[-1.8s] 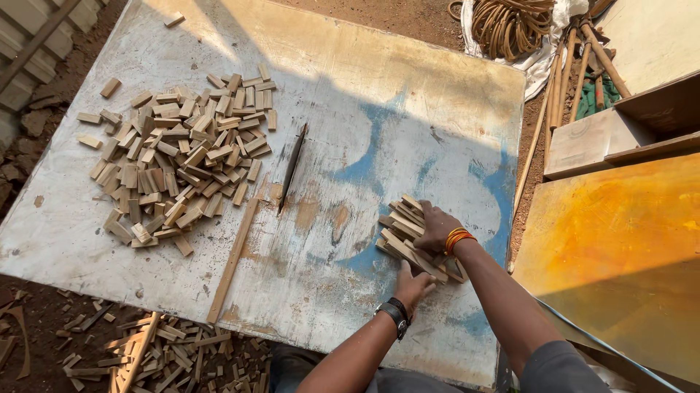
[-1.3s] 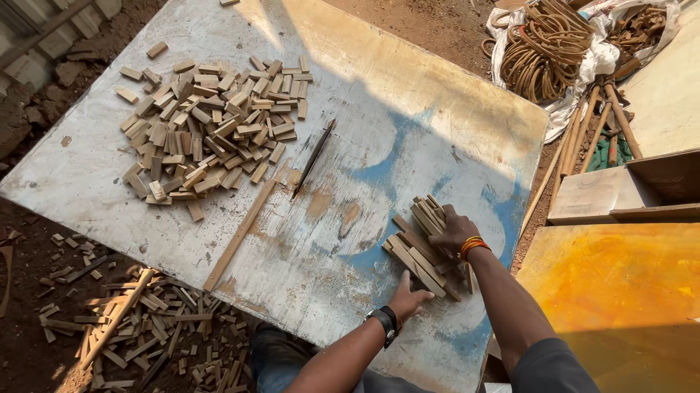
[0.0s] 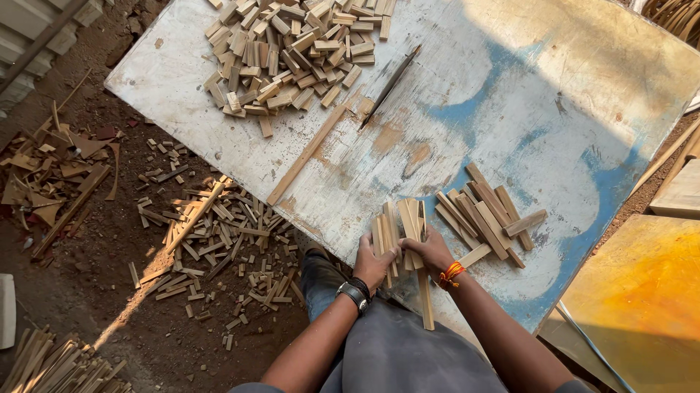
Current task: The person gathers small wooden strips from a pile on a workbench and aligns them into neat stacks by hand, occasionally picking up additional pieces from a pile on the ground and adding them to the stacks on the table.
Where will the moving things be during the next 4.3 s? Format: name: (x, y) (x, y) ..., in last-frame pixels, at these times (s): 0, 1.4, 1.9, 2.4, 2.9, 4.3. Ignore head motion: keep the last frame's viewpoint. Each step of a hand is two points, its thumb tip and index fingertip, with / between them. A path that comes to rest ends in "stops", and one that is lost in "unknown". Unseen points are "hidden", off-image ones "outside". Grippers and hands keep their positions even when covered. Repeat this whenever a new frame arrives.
bundle of wooden strips: (400, 233) (390, 222) (392, 216) (384, 216) (377, 225) (379, 224)
flat pale wooden strip: (425, 299) (395, 278) (400, 276) (462, 261) stops
left hand: (397, 246)/(379, 229) (392, 233)/(351, 213) (386, 233)/(347, 211) (389, 234)/(350, 211) (371, 242)/(345, 221) (344, 215)/(353, 209)
right hand: (398, 239)/(405, 226) (392, 229)/(395, 221) (394, 223)/(417, 208) (397, 217)/(410, 196) (393, 210)/(383, 193) (391, 256)/(415, 240)

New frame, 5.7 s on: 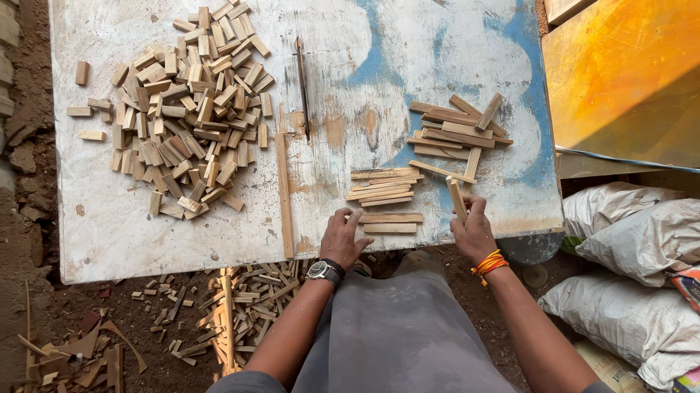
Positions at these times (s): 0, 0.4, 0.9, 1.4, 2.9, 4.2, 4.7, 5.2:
bundle of wooden strips: (385, 192) (385, 192) (385, 192) (385, 192) (385, 201) (384, 193) (381, 206) (379, 218)
left hand: (373, 240)/(365, 211) (367, 236)/(368, 219) (371, 247)/(368, 248) (386, 245)/(386, 235) (368, 213)/(362, 205) (397, 215)/(398, 204) (355, 198)/(352, 186) (352, 211)/(356, 208)
right hand: (453, 216)/(463, 196) (434, 221)/(426, 200) (416, 226)/(418, 208) (417, 248)/(421, 225) (399, 233)/(394, 213) (399, 240)/(397, 218) (396, 237)/(394, 206) (396, 236)/(389, 198)

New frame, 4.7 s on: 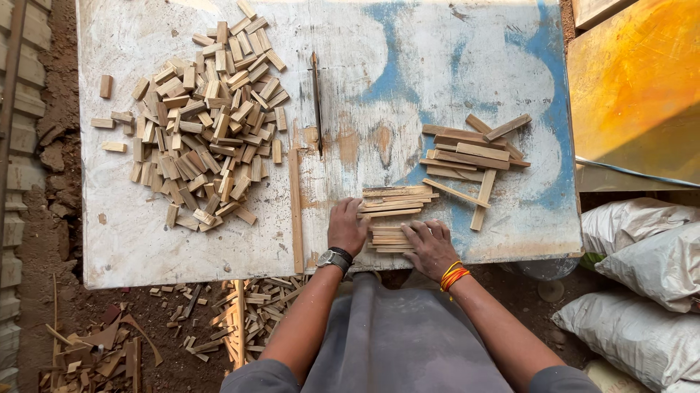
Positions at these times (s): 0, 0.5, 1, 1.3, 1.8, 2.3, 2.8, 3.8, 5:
bundle of wooden strips: (392, 224) (390, 236) (394, 245) (399, 243) (398, 241) (394, 238) (394, 237) (393, 238) (399, 232)
left hand: (366, 216)/(363, 203) (362, 228)/(367, 224) (383, 215)/(378, 208) (403, 219)/(412, 211) (390, 205)/(393, 199) (371, 211)/(374, 207) (370, 201)/(369, 189) (381, 206)/(377, 197) (401, 263)/(366, 207)
right hand: (406, 255)/(405, 224) (406, 254)/(400, 217) (407, 263)/(404, 224) (406, 260)/(409, 223) (408, 261)/(409, 219) (407, 261)/(409, 222) (407, 260)/(409, 220) (405, 260)/(407, 221) (413, 259)/(413, 211)

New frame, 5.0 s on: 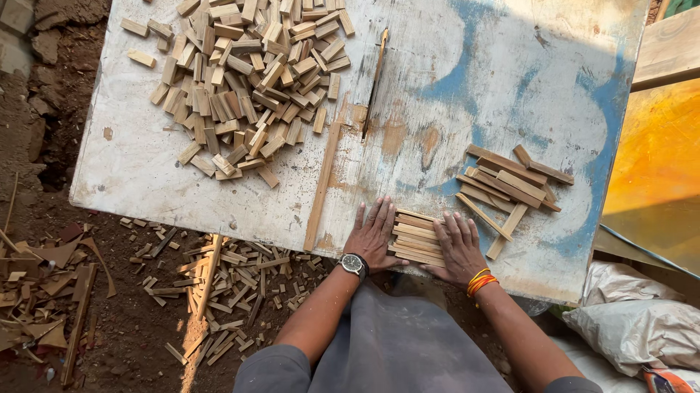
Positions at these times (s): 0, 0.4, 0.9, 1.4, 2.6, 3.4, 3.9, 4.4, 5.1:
bundle of wooden strips: (417, 237) (419, 238) (352, 196) (352, 196) (359, 196) (358, 193) (367, 149) (369, 141) (372, 127)
left hand: (410, 267)/(391, 203) (410, 265)/(393, 202) (320, 239)/(283, 193) (333, 223)/(337, 164) (325, 222)/(338, 167) (325, 217)/(334, 161) (334, 176)/(344, 120) (337, 164)/(347, 107) (341, 152)/(351, 94)
right hand: (421, 267)/(437, 221) (424, 264)/(438, 219) (355, 225)/(365, 175) (357, 225)/(369, 183) (363, 227)/(362, 200) (376, 221)/(385, 176) (385, 182)/(395, 135) (388, 173)/(394, 126) (390, 158)/(398, 112)

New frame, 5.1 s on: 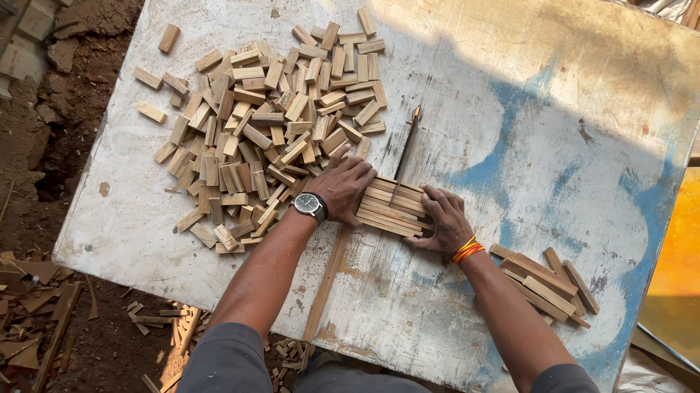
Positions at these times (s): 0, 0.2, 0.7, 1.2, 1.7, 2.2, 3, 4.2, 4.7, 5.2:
bundle of wooden strips: (392, 207) (394, 202) (398, 191) (410, 205) (385, 255) (356, 274) (355, 270) (374, 228) (378, 213) (378, 206)
left hand: (355, 231)/(373, 169) (357, 227)/(375, 164) (359, 214)/(378, 152) (360, 193)/(362, 128) (347, 203)/(329, 161) (340, 302)/(353, 240) (338, 298)/(355, 233) (353, 253)/(368, 202) (357, 240)/(372, 190) (360, 233)/(374, 181)
right hand: (408, 242)/(422, 196) (409, 237)/(425, 193) (412, 226)/(431, 181) (409, 236)/(430, 193) (386, 283)/(403, 243) (360, 303)/(375, 258) (356, 298)/(373, 254) (397, 252)/(399, 228) (400, 238)/(405, 214) (403, 232)/(409, 197)

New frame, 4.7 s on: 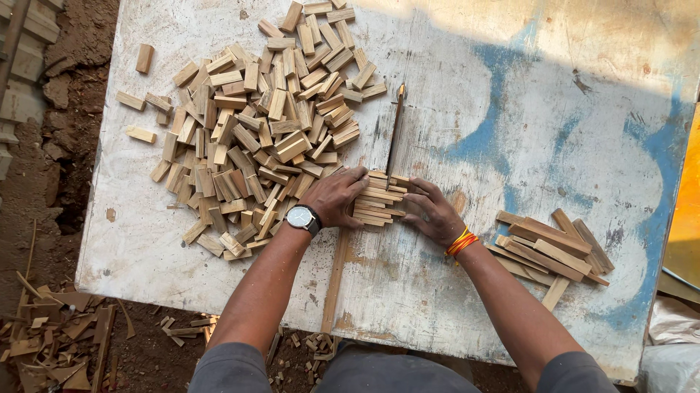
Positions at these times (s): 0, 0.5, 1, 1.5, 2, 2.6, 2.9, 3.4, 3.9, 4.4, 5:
bundle of wooden strips: (377, 199) (376, 192) (378, 182) (377, 174) (373, 161) (353, 160) (330, 152) stops
flat pale wooden strip: (556, 293) (556, 293) (556, 293) (556, 293) (556, 293) (556, 293) (556, 293) (556, 293) (556, 293) (536, 326) (495, 325)
thin wooden strip: (520, 294) (520, 294) (520, 294) (520, 294) (520, 294) (520, 294) (520, 294) (520, 294) (520, 294) (519, 308) (486, 323)
left hand: (360, 228)/(368, 176) (363, 221)/(369, 168) (363, 209)/(371, 157) (366, 202)/(370, 149) (367, 191)/(366, 141) (357, 189)/(343, 139) (326, 178)/(321, 128) (411, 318)/(405, 297) (443, 312)/(442, 309) (501, 314)/(511, 302) (493, 329)/(474, 307)
right hand: (404, 220)/(405, 196) (405, 214)/(405, 178) (408, 203)/(406, 175) (407, 192)/(408, 167) (410, 190)/(411, 171) (387, 346)/(383, 326) (480, 320)/(487, 298) (551, 264)/(577, 222) (539, 276)/(548, 228) (546, 307)/(535, 292) (509, 361)/(497, 326)

